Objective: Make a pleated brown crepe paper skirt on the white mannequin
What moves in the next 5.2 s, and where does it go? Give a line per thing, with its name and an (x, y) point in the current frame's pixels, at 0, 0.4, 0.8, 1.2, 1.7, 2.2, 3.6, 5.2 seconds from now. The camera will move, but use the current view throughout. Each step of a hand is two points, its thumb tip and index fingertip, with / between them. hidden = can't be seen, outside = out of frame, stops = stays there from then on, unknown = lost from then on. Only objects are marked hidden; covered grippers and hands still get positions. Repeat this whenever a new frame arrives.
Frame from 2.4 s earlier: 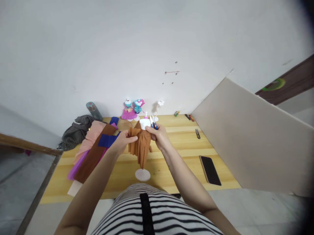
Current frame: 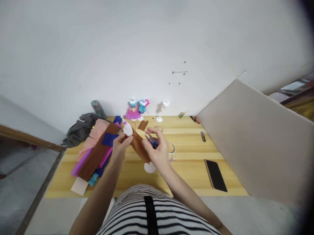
white mini mannequin on stand: (128, 131) (127, 131) (133, 132) (135, 133) (138, 135) (141, 134) (142, 139) hidden
pleated brown crepe paper piece: (140, 148) (137, 157) (138, 156) (141, 154) (143, 156) (142, 156) (139, 157) (132, 138)
blue thread snips: (152, 142) (153, 134) (150, 134) (151, 134) (151, 136) (152, 136) (153, 137) (158, 159)
left hand: (133, 137)/(134, 135) (127, 136)/(132, 136) (133, 137)/(137, 135) (137, 138)/(138, 132) (139, 140)/(142, 134) (139, 139)/(142, 136) (144, 147)/(145, 141) unknown
right hand: (143, 139)/(146, 131) (145, 135)/(145, 135) (142, 139)/(141, 138) (140, 140)/(143, 140) (141, 140)/(144, 142) (141, 140)/(147, 140) (141, 145)/(143, 141) (153, 155)/(149, 147)

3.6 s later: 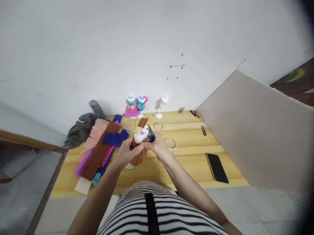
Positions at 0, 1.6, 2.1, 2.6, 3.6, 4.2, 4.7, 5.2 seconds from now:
white mini mannequin on stand: (140, 136) hidden (109, 121) (107, 111) hidden (153, 127) (157, 131) (151, 129)
pleated brown crepe paper piece: (138, 155) (130, 136) (130, 136) (126, 131) hidden (153, 140) (150, 140) (143, 149)
blue thread snips: (151, 134) (157, 156) (158, 151) (158, 156) (168, 139) (169, 130) (166, 129) (158, 120)
right hand: (139, 143)/(142, 138) (152, 152)/(148, 144) (157, 147)/(149, 142) (163, 152)/(154, 162) (156, 142)/(154, 132) (155, 130)/(157, 127) (156, 130)/(160, 133) (152, 127)/(158, 130)

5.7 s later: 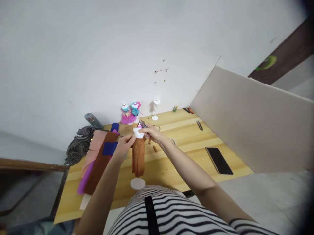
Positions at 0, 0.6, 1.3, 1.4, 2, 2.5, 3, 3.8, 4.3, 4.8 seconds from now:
white mini mannequin on stand: (139, 134) (136, 134) (124, 131) (123, 131) (126, 132) (127, 132) (130, 135) (133, 130) stops
pleated brown crepe paper piece: (138, 157) (137, 155) (135, 149) (135, 150) (138, 153) (133, 153) (137, 155) (138, 149) stops
blue thread snips: (143, 125) (141, 126) (146, 127) (144, 131) (148, 140) (150, 140) (144, 134) (147, 130) (147, 130) (146, 128)
left hand: (137, 137)/(139, 141) (136, 138)/(137, 138) (124, 136)/(127, 133) (124, 136)/(126, 133) (128, 136)/(128, 137) (126, 137)/(129, 134) (129, 140)/(133, 135) (135, 136)/(135, 134) (139, 137)/(140, 134) (136, 136)/(138, 131)
right hand: (139, 132)/(147, 133) (136, 133)/(144, 133) (139, 132)/(138, 129) (138, 137)/(138, 133) (142, 145)/(142, 144) (144, 143)/(144, 143) (139, 139)/(142, 140) (139, 138)/(142, 136) (141, 136)/(143, 137) (140, 135)/(144, 138)

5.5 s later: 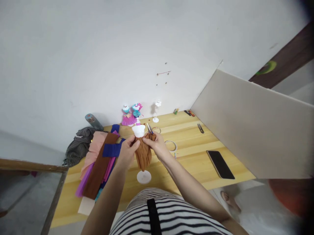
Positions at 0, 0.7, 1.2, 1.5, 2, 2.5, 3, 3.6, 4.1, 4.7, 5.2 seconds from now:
white mini mannequin on stand: (139, 132) (139, 132) (140, 132) (141, 132) (143, 132) (145, 132) (145, 131) (151, 131) (149, 132) (148, 129) (149, 128)
blue thread snips: (150, 129) (151, 130) (152, 132) (152, 132) (153, 131) (155, 131) (152, 129) (157, 128) stops
left hand: (141, 140)/(143, 135) (142, 142)/(144, 135) (145, 144)/(144, 134) (146, 144)/(145, 135) (147, 144)/(147, 137) (148, 143)/(148, 134) (146, 139)/(148, 134) (147, 140)/(145, 140) (146, 140)/(144, 140) (144, 138)/(146, 137) (147, 141)/(147, 134)
right hand: (143, 139)/(146, 138) (144, 137)/(147, 139) (145, 139)/(148, 140) (145, 140)/(148, 139) (146, 138)/(149, 138) (147, 139)/(152, 139) (147, 141)/(147, 134) (153, 140)/(152, 134) (150, 141)/(150, 134) (149, 137)/(151, 134) (150, 136)/(153, 133)

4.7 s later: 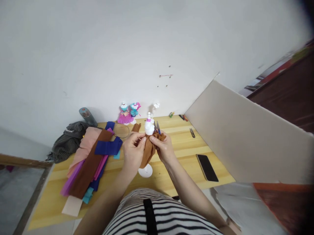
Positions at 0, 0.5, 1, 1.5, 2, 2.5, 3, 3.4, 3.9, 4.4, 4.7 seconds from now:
left hand: (145, 138)/(146, 137) (147, 140)/(147, 133) (148, 143)/(147, 132) (144, 139)/(144, 130) (145, 136)/(143, 135) (144, 137)/(142, 136) (143, 137)/(142, 137) (143, 137)/(144, 139) stops

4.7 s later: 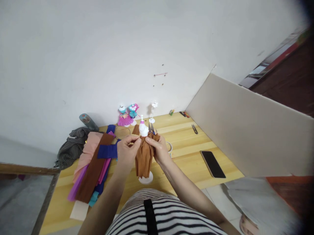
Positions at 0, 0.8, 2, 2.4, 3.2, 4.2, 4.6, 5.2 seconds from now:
white mini mannequin on stand: (144, 131) (141, 134) (142, 131) (138, 134) (126, 134) (130, 134) (132, 132) (135, 131)
pleated brown crepe paper piece: (145, 157) (143, 160) (145, 156) (144, 155) (131, 156) (137, 159) (142, 152) (142, 154)
blue thread snips: (152, 129) (148, 133) (149, 130) (147, 133) hidden hidden (154, 160) (154, 160)
left hand: (141, 140)/(142, 140) (143, 142)/(138, 143) (137, 138)/(141, 138) (138, 141)/(141, 136) (124, 140)/(128, 140) (129, 142)/(130, 141) (132, 139)/(134, 137) (135, 136)/(136, 137)
right hand: (145, 139)/(146, 135) (143, 141)/(143, 141) (144, 139)/(144, 137) (140, 142)/(142, 140) (146, 146)/(143, 149) (145, 148)/(141, 143) (149, 141)/(146, 134) (142, 140)/(145, 139)

